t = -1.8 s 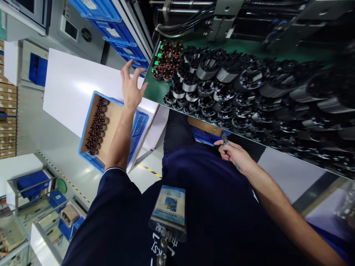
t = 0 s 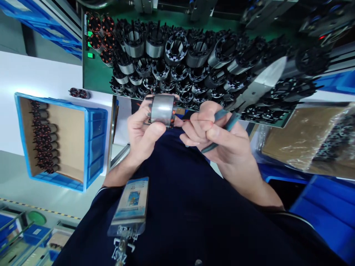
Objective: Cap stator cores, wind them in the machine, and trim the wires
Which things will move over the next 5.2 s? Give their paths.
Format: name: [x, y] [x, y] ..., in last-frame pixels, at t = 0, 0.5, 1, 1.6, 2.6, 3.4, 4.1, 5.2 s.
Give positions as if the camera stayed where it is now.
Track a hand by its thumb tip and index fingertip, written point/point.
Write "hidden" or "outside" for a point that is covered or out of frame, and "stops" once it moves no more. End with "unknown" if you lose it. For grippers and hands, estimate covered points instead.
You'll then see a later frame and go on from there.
blue-handled wire cutters: [247, 100] [186, 132] [187, 132] [168, 123] [165, 130] [183, 121] [241, 109] [246, 111]
copper-wound stator: [147, 102] [152, 99] [161, 107] [133, 120] hidden hidden hidden hidden
copper-wound stator: [107, 56] [107, 56] [107, 56] [107, 56] [107, 56] [93, 82] [162, 124] [157, 114]
right hand: [210, 130]/[211, 136] [177, 139]/[172, 139] [178, 142]/[177, 143] [168, 132]/[163, 132] [163, 137]/[161, 137] [173, 126]/[166, 123] [176, 128]/[173, 125] [195, 153]/[201, 153]

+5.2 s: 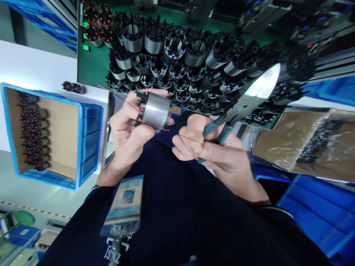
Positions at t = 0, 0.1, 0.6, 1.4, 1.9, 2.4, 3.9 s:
blue-handled wire cutters: [241, 109] [237, 111] [173, 132] [174, 130] [174, 123] [161, 132] [272, 125]
copper-wound stator: [154, 110] [148, 109] [147, 102] [151, 107] [71, 119] [26, 106] hidden
copper-wound stator: [93, 34] [93, 34] [93, 34] [93, 34] [93, 34] [93, 34] [173, 119]
left hand: [144, 127]/[151, 121] [135, 120]/[155, 111] [154, 117]/[153, 103] [161, 125]/[155, 115] [75, 120]/[78, 124] [41, 106]/[36, 109] [192, 144]/[165, 128]
right hand: [191, 150]/[197, 151] [189, 147]/[195, 148] [168, 137]/[161, 131] [166, 138]/[162, 138] [172, 132]/[165, 130] [159, 137]/[155, 134] [194, 133]/[181, 115]

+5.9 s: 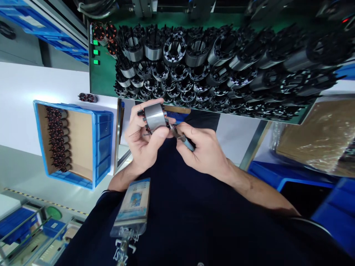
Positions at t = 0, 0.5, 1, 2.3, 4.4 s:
blue-handled wire cutters: [181, 137] [179, 131] [170, 136] [218, 105] [172, 134]
copper-wound stator: hidden [67, 126] [51, 114] hidden hidden
copper-wound stator: [113, 48] [113, 48] [113, 48] [147, 104] [141, 114]
right hand: [178, 139]/[168, 140] [179, 137]/[173, 134] [169, 140]/[168, 141] [176, 116]/[171, 108] [169, 138]/[165, 144]

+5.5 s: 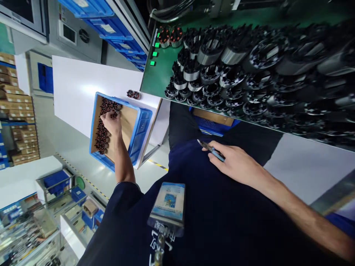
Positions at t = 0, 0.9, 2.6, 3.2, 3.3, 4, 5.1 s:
blue-handled wire cutters: [211, 150] [226, 149] outside [258, 149] [256, 152] [230, 135] [212, 144]
copper-wound stator: [164, 36] [161, 35] [247, 122] [242, 122] [238, 123] hidden hidden
left hand: [120, 115]/[117, 115] [175, 44]/[157, 45] [243, 146]/[221, 136] [252, 145]/[223, 132] [247, 148]/[231, 125] unknown
right hand: [208, 153]/[206, 154] [222, 155]/[219, 155] [334, 169]/[308, 171] [241, 153]/[237, 151] [240, 154]/[237, 154] [228, 142]/[217, 140] [208, 149]/[203, 146]

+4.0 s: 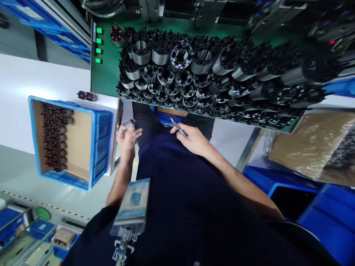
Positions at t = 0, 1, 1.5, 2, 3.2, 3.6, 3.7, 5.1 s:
blue-handled wire cutters: [178, 128] [166, 137] [174, 137] [200, 128] [249, 132] [268, 132] [269, 128] [177, 123]
copper-wound stator: [116, 35] [116, 35] [114, 38] [115, 105] [156, 123] [170, 117] [174, 116] [143, 122]
right hand: [177, 134]/[171, 133] [164, 143]/[161, 141] [170, 142]/[168, 141] [175, 131]/[166, 122] [194, 154]/[197, 153] [206, 139]/[207, 138] [207, 135]/[208, 136] [175, 130]/[171, 128]

